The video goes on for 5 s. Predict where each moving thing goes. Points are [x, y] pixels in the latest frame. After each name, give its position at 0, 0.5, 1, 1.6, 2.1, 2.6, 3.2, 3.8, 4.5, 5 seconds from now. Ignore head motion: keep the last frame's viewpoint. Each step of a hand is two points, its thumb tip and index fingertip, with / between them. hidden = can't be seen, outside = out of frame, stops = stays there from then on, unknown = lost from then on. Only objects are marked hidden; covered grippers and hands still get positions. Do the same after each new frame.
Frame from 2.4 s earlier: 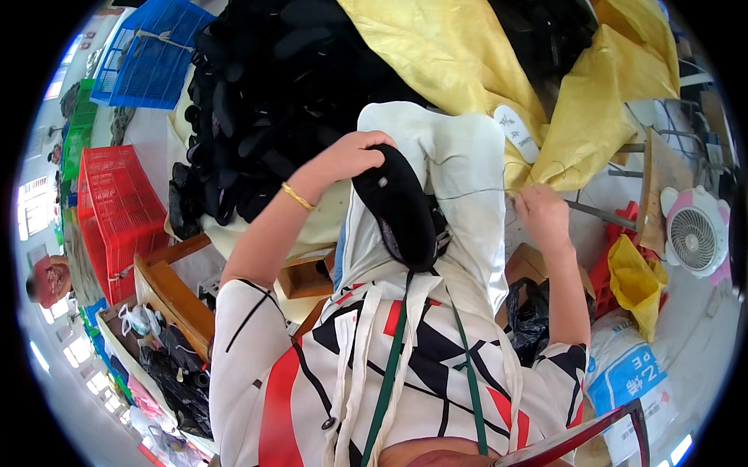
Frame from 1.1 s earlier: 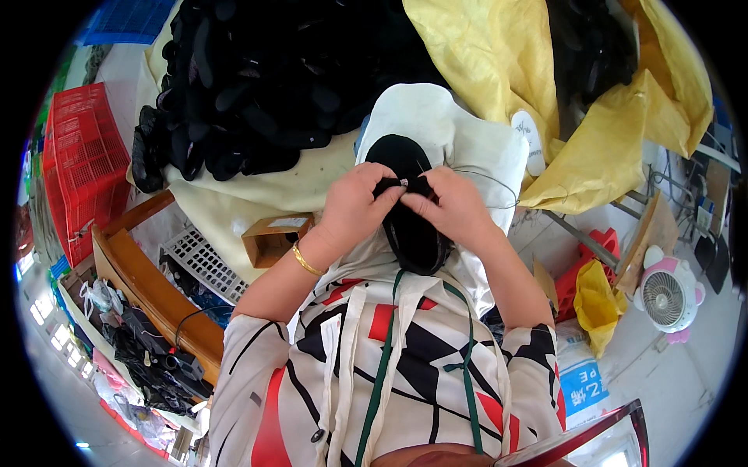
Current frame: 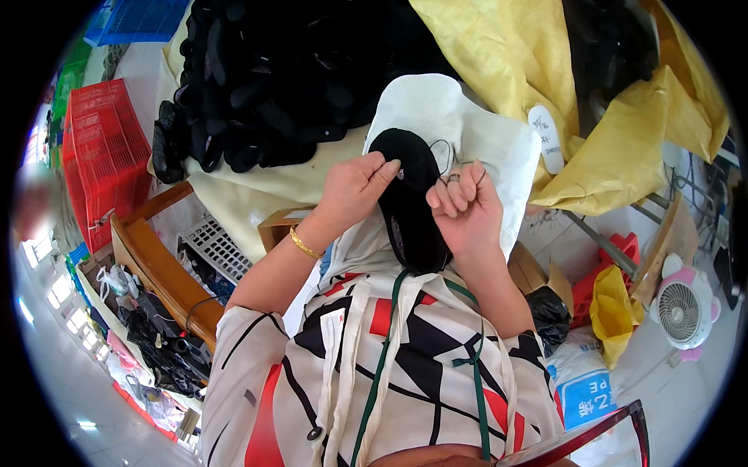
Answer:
black cloth shoe: [411, 201] [414, 200] [420, 211] [407, 207] [406, 208] [410, 209] [402, 207] [412, 217] [418, 210] [421, 213]
needle with black thread: [442, 179] [469, 196] [547, 240] [408, 185] [404, 182] [405, 180] [407, 179] [418, 130] [627, 233] [457, 146]
left hand: [396, 166]/[375, 180] [392, 167]/[375, 174] [424, 188]/[393, 174] [393, 168]/[386, 173] [392, 170]/[387, 176] [396, 167]/[381, 179] [396, 164]/[394, 170] [403, 167]/[398, 174] [403, 166]/[394, 162] [405, 188]/[405, 162]
right hand: [476, 161]/[473, 197] [504, 190]/[497, 219] [545, 246]/[544, 246] [419, 196]/[420, 192] [414, 198]/[418, 189] [417, 195]/[419, 190] [410, 189]/[416, 182] [424, 129]/[420, 132] [636, 239]/[639, 233] [463, 152]/[463, 153]

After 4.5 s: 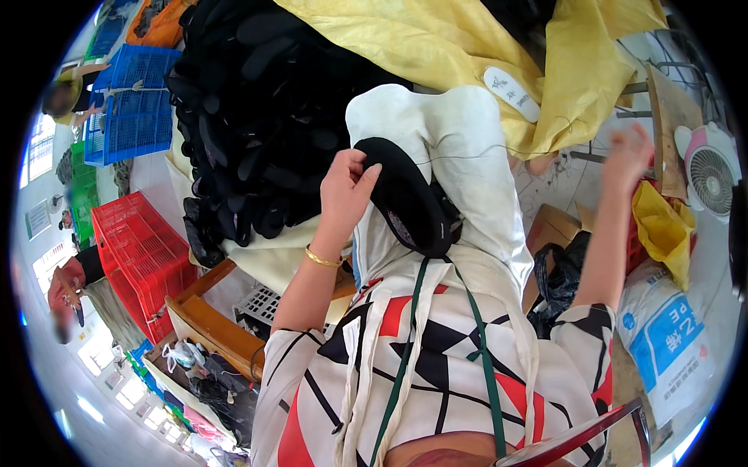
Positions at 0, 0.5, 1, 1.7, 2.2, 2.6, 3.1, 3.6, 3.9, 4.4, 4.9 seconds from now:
black cloth shoe: [404, 196] [407, 197] [376, 193] [416, 232] [424, 220] [423, 223] [420, 220] [416, 224] [419, 218] [423, 220] [426, 219]
needle with black thread: [619, 132] [410, 130] [395, 174] [441, 194] [537, 172] [436, 190] [438, 187] [422, 190] [485, 172] [628, 190] [633, 183]
left hand: [375, 165]/[368, 165] [385, 182]/[374, 160] [374, 161]/[377, 141] [446, 190]/[431, 208] [429, 204]/[418, 206] [428, 205]/[419, 203] [419, 197]/[417, 196] [420, 196]/[419, 193] [416, 199]/[416, 201] [419, 206]/[408, 208] [430, 194]/[416, 189]
right hand: [630, 132]/[631, 125] [416, 132]/[418, 133] [407, 146]/[408, 170] [447, 191]/[449, 183] [538, 186]/[543, 174] [452, 196]/[449, 192] [449, 192]/[451, 190] [431, 196]/[431, 192] [502, 153]/[496, 161] [639, 188]/[633, 192] [631, 184]/[632, 185]

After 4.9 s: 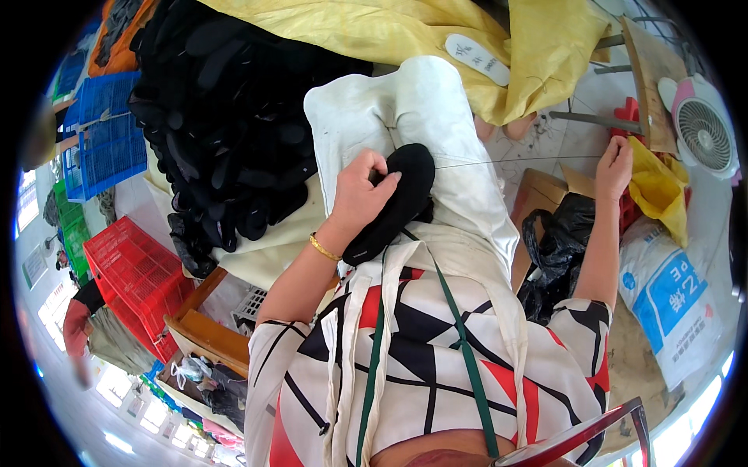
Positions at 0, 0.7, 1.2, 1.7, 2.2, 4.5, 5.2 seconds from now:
needle with black thread: [616, 139] [436, 176] [409, 174] [393, 178] [591, 124] hidden hidden
small thread snips: hidden hidden hidden hidden hidden [425, 218] [415, 169]
left hand: [395, 176]/[379, 174] [386, 172]/[379, 164] [395, 185]/[395, 191] [392, 180]/[395, 181] [393, 182]/[390, 181] [396, 157]/[395, 157] [397, 160]/[397, 163]
right hand: [614, 140]/[615, 141] [442, 182]/[447, 175] [425, 179]/[425, 175] [407, 181]/[403, 175] [619, 119]/[616, 125] [419, 233]/[432, 227] [411, 186]/[431, 177]

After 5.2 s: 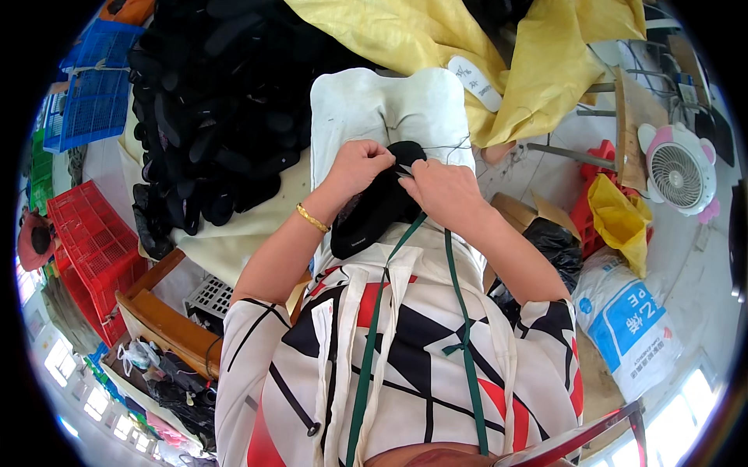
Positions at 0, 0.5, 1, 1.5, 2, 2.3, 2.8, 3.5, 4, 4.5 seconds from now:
black cloth shoe: [376, 201] [375, 200] [375, 201] [390, 183] [388, 193] [393, 189] [400, 206] [391, 235] [419, 92] hidden
needle with black thread: hidden hidden hidden [429, 172] [435, 166] [479, 169] [453, 186] hidden hidden [430, 131]
small thread snips: [406, 170] [402, 170] [399, 174] [407, 224] stops
left hand: [391, 159]/[389, 163] [391, 160]/[389, 163] [391, 159]/[389, 163] [400, 208]/[397, 204] [379, 182]/[379, 189] [399, 171]/[398, 182] [396, 217]/[408, 200] [384, 237]/[395, 224] [331, 209]/[334, 208] [320, 178]/[324, 179]
right hand: [405, 184]/[423, 179] [402, 177]/[420, 177] [401, 188]/[417, 182] [430, 188]/[434, 179] [436, 183]/[442, 178] [479, 178]/[476, 179] [445, 200]/[453, 192] [428, 245]/[437, 231] [489, 105]/[478, 117] [432, 127]/[429, 135]

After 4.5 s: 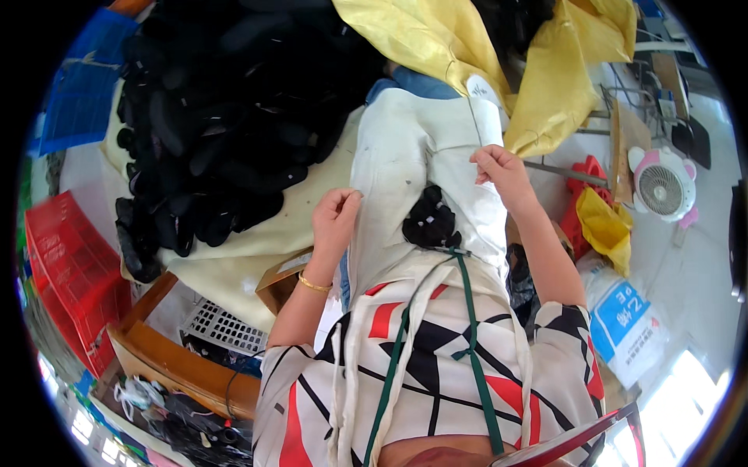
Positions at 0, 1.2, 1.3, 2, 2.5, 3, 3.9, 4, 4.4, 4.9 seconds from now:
needle with black thread: [473, 158] [452, 221] [453, 227] [450, 268] [448, 269] [441, 274] [441, 277] [444, 277] [451, 270] [450, 262]
black fabric bow: hidden [435, 234] [439, 237] [441, 273] [444, 276] [441, 283] [441, 286] [442, 285] [446, 277] [439, 260]
left hand: [358, 198]/[360, 199] [433, 240]/[431, 231] [440, 246]/[438, 237] [432, 274]/[441, 264] [433, 277]/[445, 266] [436, 285]/[445, 275] [437, 288]/[447, 278] [438, 286]/[447, 276] [445, 282]/[446, 271] [445, 269]/[442, 257]
right hand: [477, 154]/[471, 161] [448, 234]/[446, 227] [450, 241]/[448, 232] [463, 272]/[457, 268] [461, 277]/[453, 271] [448, 281]/[446, 278] [448, 282]/[447, 285] [449, 282]/[449, 283] [460, 268]/[445, 259] [453, 263]/[455, 257]

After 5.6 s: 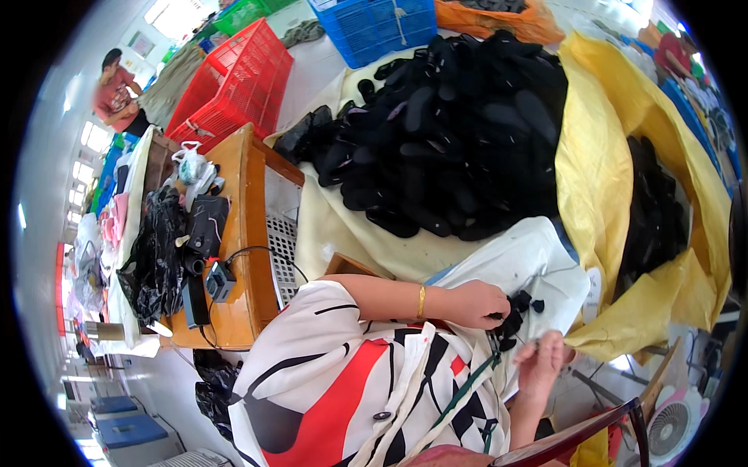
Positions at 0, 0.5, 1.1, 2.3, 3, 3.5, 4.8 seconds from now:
needle with black thread: [522, 351] [618, 446] [542, 313] [556, 331] [508, 299] [504, 296] [502, 297]
black fabric bow: [496, 316] [495, 276] [534, 304] [553, 319] hidden hidden hidden
left hand: [498, 322]/[500, 316] [494, 278]/[494, 271] [502, 229]/[502, 226] [480, 311]/[486, 297] [503, 285]/[499, 286] stops
right hand: [553, 337]/[547, 338] [621, 446]/[614, 450] [539, 315]/[540, 313] [555, 333]/[551, 330] [510, 308]/[508, 306] [506, 308]/[504, 304] [502, 306]/[505, 303]

